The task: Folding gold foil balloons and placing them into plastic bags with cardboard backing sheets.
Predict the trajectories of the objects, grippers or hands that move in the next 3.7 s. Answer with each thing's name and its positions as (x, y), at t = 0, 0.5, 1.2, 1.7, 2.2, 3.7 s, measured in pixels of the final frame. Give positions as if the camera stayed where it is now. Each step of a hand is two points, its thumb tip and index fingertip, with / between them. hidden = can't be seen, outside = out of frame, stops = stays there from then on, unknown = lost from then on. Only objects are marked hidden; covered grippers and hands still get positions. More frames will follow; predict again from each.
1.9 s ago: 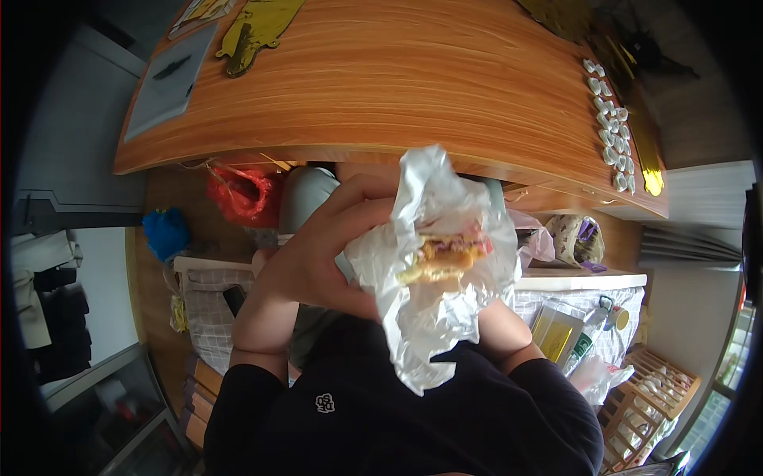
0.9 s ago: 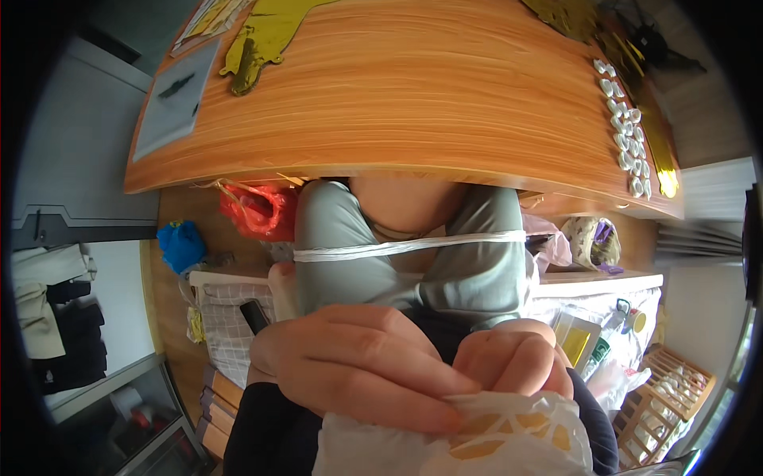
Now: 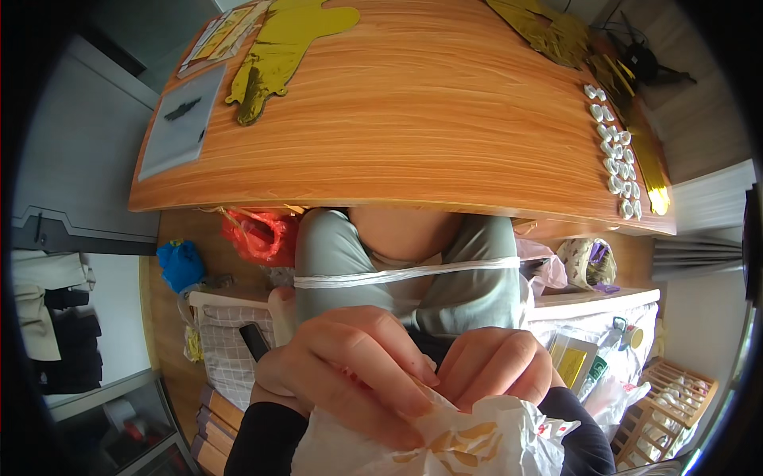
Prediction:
white paper wrapper with sandwich: (441, 443) (438, 439) (433, 430) (420, 421) (417, 415) (404, 375)
left hand: (391, 438)/(408, 436) (397, 424)/(403, 428) (397, 417)/(397, 427) (392, 395)/(401, 401) (395, 388)/(403, 377) (366, 343)/(378, 316)
right hand: (494, 424)/(485, 426) (498, 430)/(480, 423) (497, 406)/(480, 409) (473, 408)/(462, 399) (459, 404)/(454, 396) (468, 372)/(441, 357)

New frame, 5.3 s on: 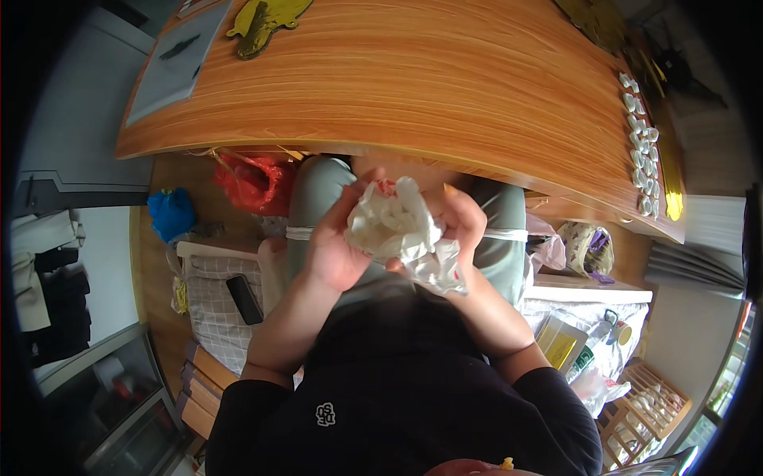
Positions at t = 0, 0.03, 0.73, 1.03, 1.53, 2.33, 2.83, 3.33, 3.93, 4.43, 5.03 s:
white paper wrapper with sandwich: (399, 232) (396, 234) (373, 257) (358, 236) (359, 287) (294, 200) (273, 168) (255, 178) hidden hidden hidden
gold foil letter A balloon: (593, 20) (593, 20) (593, 20) (593, 20) (593, 20) (593, 20) (593, 20) (593, 20) (593, 20) outside outside
left hand: (329, 187)/(374, 167) (334, 191)/(380, 171) (394, 278)/(381, 200) (346, 236)/(365, 203) (341, 261)/(370, 221) (241, 152)/(249, 181) (272, 181)/(267, 162) (260, 183)/(243, 170) unknown
right hand: (378, 278)/(427, 192) (375, 275)/(419, 199) (379, 265)/(370, 203) (365, 283)/(384, 200) (343, 325)/(361, 246) (431, 325)/(448, 267) (442, 290)/(449, 246) (443, 261)/(447, 225) (617, 150)/(618, 131) (574, 33)/(571, 24) (576, 44)/(573, 33)

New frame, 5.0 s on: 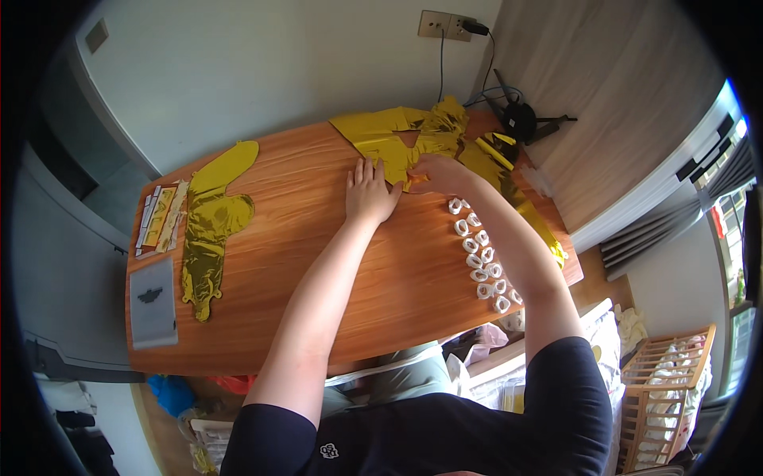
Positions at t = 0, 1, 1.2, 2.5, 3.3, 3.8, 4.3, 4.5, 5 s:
gold foil letter A balloon: (405, 138) (399, 145) (406, 142) (518, 47) outside (354, 341) (322, 276) (322, 266) (305, 252)
left hand: (400, 182)/(377, 158) (403, 185)/(378, 156) (406, 186)/(383, 159) (403, 187)/(382, 163) (410, 447)/(409, 446) (292, 348)/(284, 343) (274, 268)/(253, 245) (273, 278)/(254, 248) (205, 305)/(177, 290)
right hand: (412, 189)/(411, 174) (408, 158)/(412, 157) (417, 133)/(420, 136) (568, 16)/(573, 19) outside (330, 261)/(328, 221) (368, 304)/(368, 278) (372, 285)/(367, 250) (356, 255)/(349, 218)

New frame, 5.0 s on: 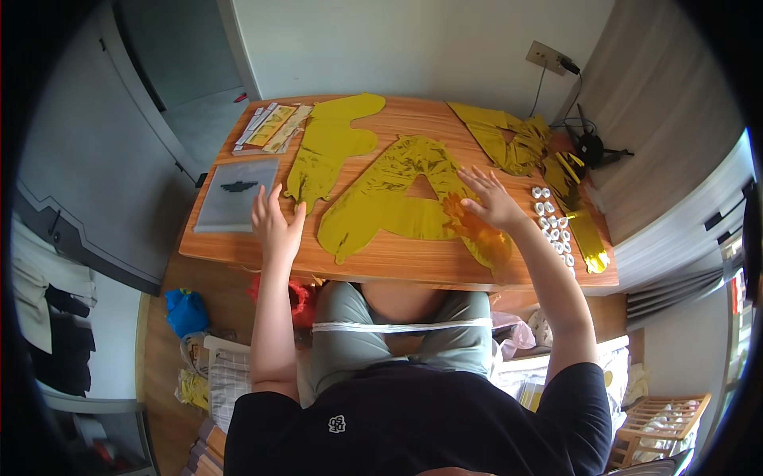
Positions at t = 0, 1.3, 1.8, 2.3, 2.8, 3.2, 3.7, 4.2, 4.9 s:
gold foil letter F balloon: (328, 143) (332, 150) (340, 149) (343, 151) (325, 139) (328, 140) (335, 144) (385, 107) (454, 99)
left hand: (305, 206)/(281, 184) (317, 218)/(294, 194) (319, 221)/(297, 198) (319, 218)/(300, 196) (318, 218)/(300, 196) (317, 219)/(300, 199) (318, 217)/(305, 200) (321, 216)/(308, 198) (314, 218)/(301, 201)
right hand: (460, 203)/(460, 174) (306, 160)/(301, 149) (308, 128)/(306, 126) (309, 140)/(305, 134) (326, 195)/(320, 182) (320, 199)/(315, 187) (333, 140)/(336, 146) (418, 91)/(425, 92) (471, 128)/(458, 116)

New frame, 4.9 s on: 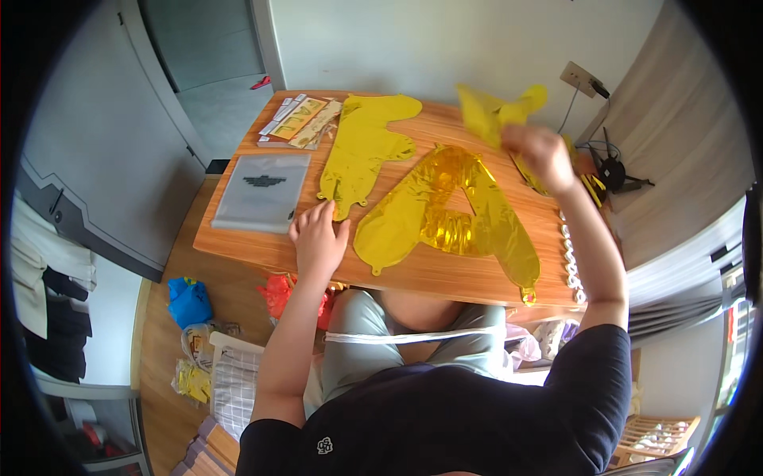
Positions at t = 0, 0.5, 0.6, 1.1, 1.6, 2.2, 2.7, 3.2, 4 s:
gold foil letter F balloon: (498, 115) (488, 224) (488, 227) (473, 218) (471, 217) stops
gold foil letter L balloon: (590, 190) (590, 190) (590, 190) (590, 190) (590, 190) (590, 190) (625, 249) stops
left hand: (345, 222)/(332, 203) (345, 223)/(329, 201) (345, 223)/(328, 202) (343, 222)/(327, 203) (340, 222)/(326, 203) (367, 326)/(433, 290) (615, 473)/(680, 409) (624, 271)/(628, 263) (598, 283)/(592, 273)
right hand: (518, 149)/(508, 136) (481, 307)/(475, 280) (471, 319)/(473, 284) (465, 294)/(466, 272) (466, 292)/(464, 271) (602, 286)/(604, 282) (602, 283)/(606, 278) (609, 266)/(607, 269) (610, 268)/(609, 262)

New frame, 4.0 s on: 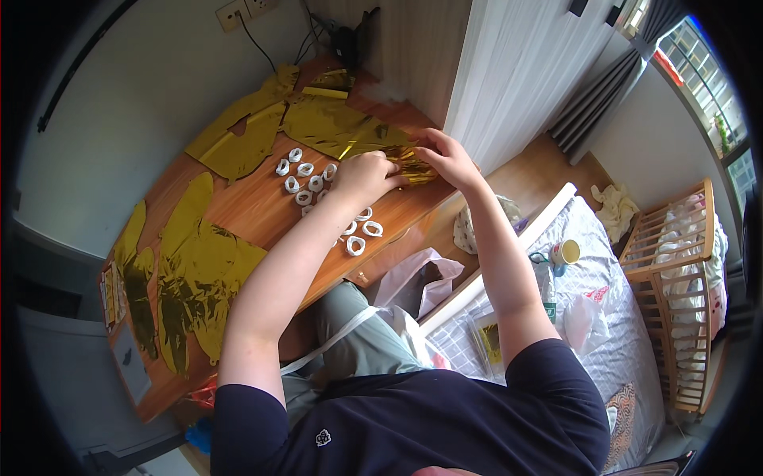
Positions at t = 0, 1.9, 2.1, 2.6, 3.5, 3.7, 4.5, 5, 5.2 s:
gold foil letter L balloon: (364, 137) (354, 133) (357, 127) (332, 61) (470, 304) (438, 431) (344, 460) outside outside
left hand: (405, 182)/(393, 174) (411, 176)/(407, 161) (413, 176)/(401, 159) (419, 175)/(402, 160) (358, 283)/(429, 200) (415, 401)/(441, 308) (285, 440)/(274, 422) (272, 466)/(277, 458) (266, 465)/(269, 458)
right hand: (413, 148)/(413, 139) (412, 145)/(415, 135) (411, 132)/(414, 127) (377, 12)/(382, 12) (459, 427)/(447, 433) (419, 448)/(410, 450) outside outside outside

